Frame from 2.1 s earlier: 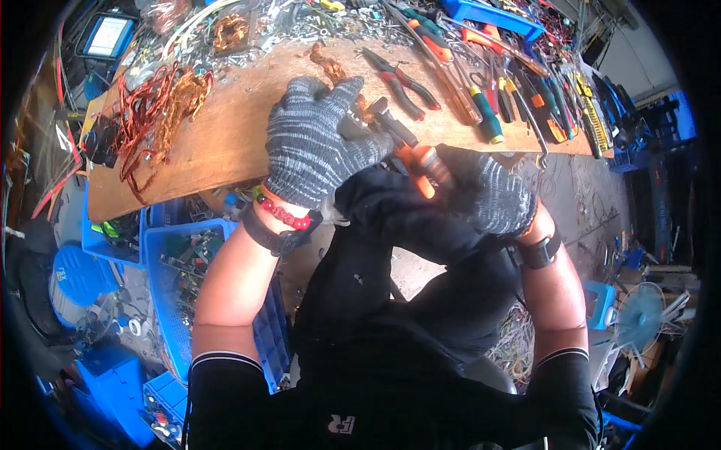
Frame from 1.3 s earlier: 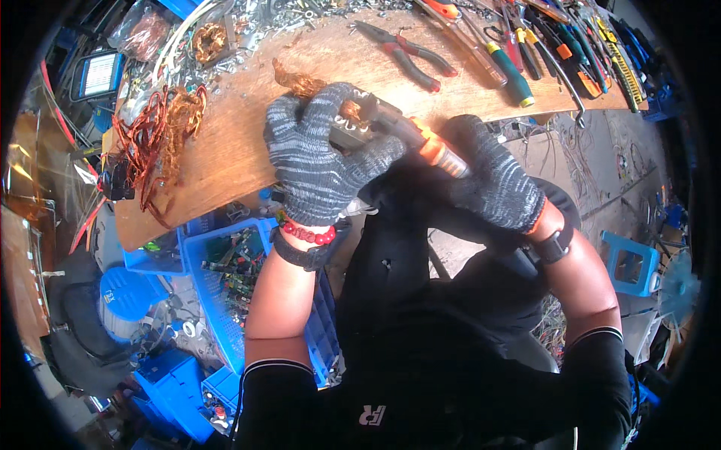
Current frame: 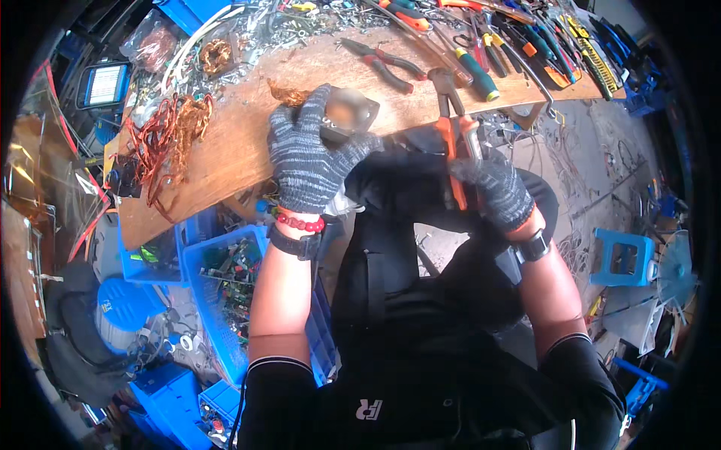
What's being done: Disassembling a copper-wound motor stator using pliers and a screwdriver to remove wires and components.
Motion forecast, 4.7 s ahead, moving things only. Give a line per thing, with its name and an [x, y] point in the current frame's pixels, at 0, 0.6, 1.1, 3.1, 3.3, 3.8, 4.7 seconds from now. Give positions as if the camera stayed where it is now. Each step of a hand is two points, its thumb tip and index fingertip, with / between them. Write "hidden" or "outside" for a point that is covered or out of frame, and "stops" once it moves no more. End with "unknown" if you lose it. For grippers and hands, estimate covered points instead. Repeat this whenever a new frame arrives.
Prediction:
square metal stator with copper windings: [346, 115] [342, 113] [347, 114] [326, 111] [326, 111] [326, 111] [332, 94]
large orange-handled cutting pliers: [455, 129] [440, 130] [395, 146] [381, 165] [382, 158] [381, 151] [376, 147]
left hand: [373, 144]/[326, 92] [329, 142]/[308, 107] [318, 124]/[330, 104] [375, 203]/[361, 192] [379, 196]/[365, 183] [372, 188]/[367, 173] [386, 167]/[370, 155]
right hand: [449, 167]/[446, 167] [442, 172]/[438, 170] [397, 181]/[391, 154] [406, 195]/[397, 171] [413, 190]/[404, 160] [422, 188]/[397, 174] [399, 192]/[384, 182]

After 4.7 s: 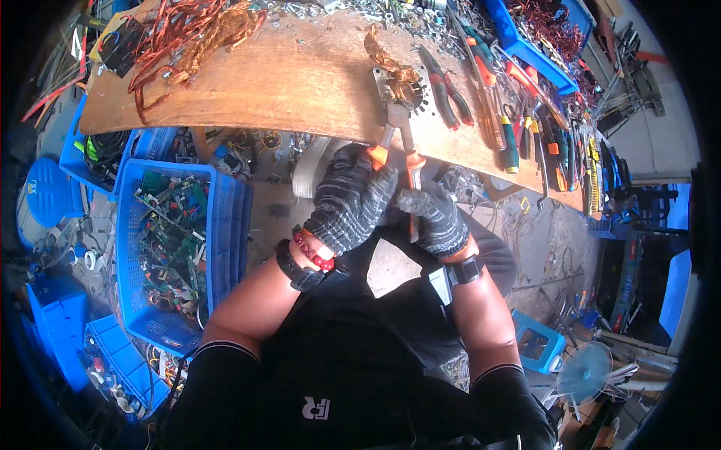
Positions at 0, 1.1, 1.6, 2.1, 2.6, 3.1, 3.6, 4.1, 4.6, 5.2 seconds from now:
square metal stator with copper windings: [402, 90] [410, 96] [419, 97] [410, 116] [405, 125] [437, 123] [444, 149] [439, 150] [420, 157] [402, 153]
large orange-handled cutting pliers: [397, 157] [379, 163] [408, 165] [382, 184] [372, 197] [411, 199] [423, 234] [428, 240] [419, 238] [432, 208]
left hand: [394, 180]/[382, 160] [394, 174]/[393, 173] [381, 137]/[368, 118] [400, 217]/[398, 197] [392, 227]/[393, 214] [349, 102]/[356, 70] [465, 122]/[460, 105] [451, 102]/[457, 84] [409, 111]/[440, 106] [398, 105]/[410, 102]
right hand: [401, 210]/[388, 193] [361, 194]/[354, 188] [413, 204]/[391, 190] [372, 242]/[359, 243] [361, 235]/[377, 193] [404, 258]/[385, 259] [425, 288]/[396, 267] [417, 283]/[415, 254] [420, 292]/[397, 260] [417, 230]/[457, 200]

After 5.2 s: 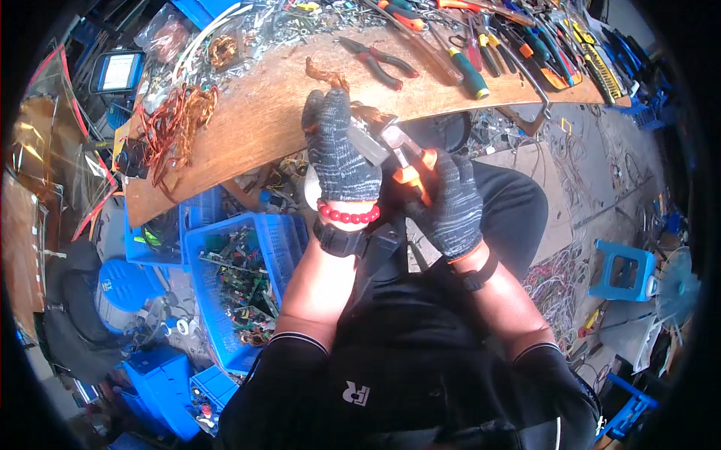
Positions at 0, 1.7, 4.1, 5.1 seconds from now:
square metal stator with copper windings: [365, 135] [363, 161] [367, 152] [335, 133]
large orange-handled cutting pliers: [416, 169] [422, 213] [460, 179] [417, 176]
left hand: [322, 103]/[341, 93] [399, 173]/[382, 132] [364, 158]/[364, 114] [337, 137]/[333, 115]
right hand: [415, 194]/[433, 150] [411, 247]/[419, 214] [463, 213]/[458, 165] [417, 220]/[413, 207]

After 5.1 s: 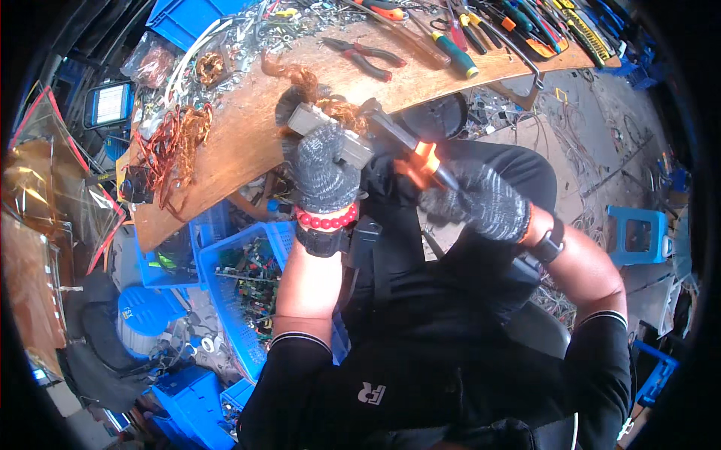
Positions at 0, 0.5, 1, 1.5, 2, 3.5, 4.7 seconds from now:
square metal stator with copper windings: [331, 130] [333, 150] [340, 147] [320, 136] [313, 79] [337, 88] [264, 101]
large orange-handled cutting pliers: [419, 161] [430, 154] [420, 166] [374, 182] [359, 133] [360, 142] [353, 74]
left hand: [334, 134]/[327, 113] [337, 141]/[308, 99] [336, 145]/[323, 103] [304, 125]/[303, 96] [314, 73]/[298, 65] [345, 187]/[336, 164] [206, 106]/[261, 63]
right hand: [425, 205]/[420, 193] [437, 177]/[440, 154] [429, 186]/[434, 164] [377, 219]/[373, 217] [357, 168]/[365, 191] [387, 168]/[381, 173] [361, 116]/[352, 108]

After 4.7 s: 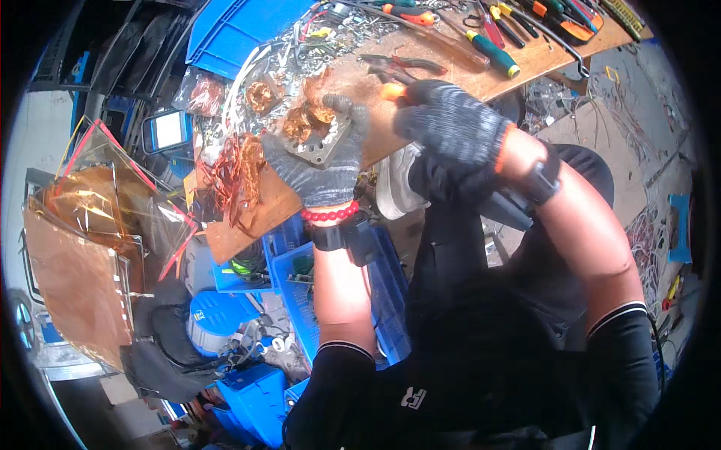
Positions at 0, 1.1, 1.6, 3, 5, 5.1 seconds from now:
square metal stator with copper windings: [314, 128] [331, 174] [333, 178] [413, 183] stops
large orange-handled cutting pliers: [394, 92] [357, 96] stops
screwdriver with green and yellow handle: [473, 37] [473, 37] [471, 39] [446, 184] [462, 204] [459, 198]
left hand: [259, 140]/[304, 93] [283, 174]/[318, 138] [285, 179]/[325, 144] [454, 214]/[406, 140] [413, 191]/[405, 141] [416, 189]/[404, 140]
right hand: [407, 136]/[398, 128] [468, 62]/[470, 39] [483, 48]/[489, 35] [460, 217]/[453, 168] [459, 228]/[452, 209] [458, 225]/[451, 208]

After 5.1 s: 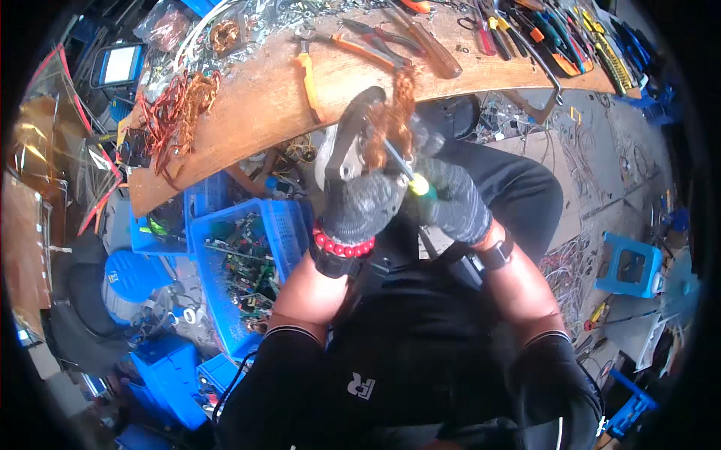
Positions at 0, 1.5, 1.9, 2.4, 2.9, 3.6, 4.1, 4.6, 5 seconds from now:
square metal stator with copper windings: [375, 155] [261, 91] [250, 92] [252, 121] [258, 114] [295, 132] [299, 149] [309, 166] [335, 170]
large orange-handled cutting pliers: [327, 60] [330, 54] [334, 47] [387, 64] [369, 147] [374, 195] [365, 206] [365, 226] [384, 219]
screwdriver with green and yellow handle: [415, 180] [483, 18] stops
left hand: [375, 160]/[370, 109] [301, 95]/[238, 69] [283, 92]/[232, 75] [279, 104]/[280, 81] [300, 115]/[246, 77] [347, 175]/[279, 86] [338, 186]/[300, 110] [346, 205]/[312, 131] [369, 200]/[320, 130]
right hand: [406, 208]/[401, 190] [365, 56]/[382, 45] [374, 58]/[381, 44] [405, 133]/[392, 86] [381, 216]/[351, 164] [401, 255]/[361, 214] [380, 265]/[343, 218] [379, 272]/[343, 236] [395, 262]/[373, 239]

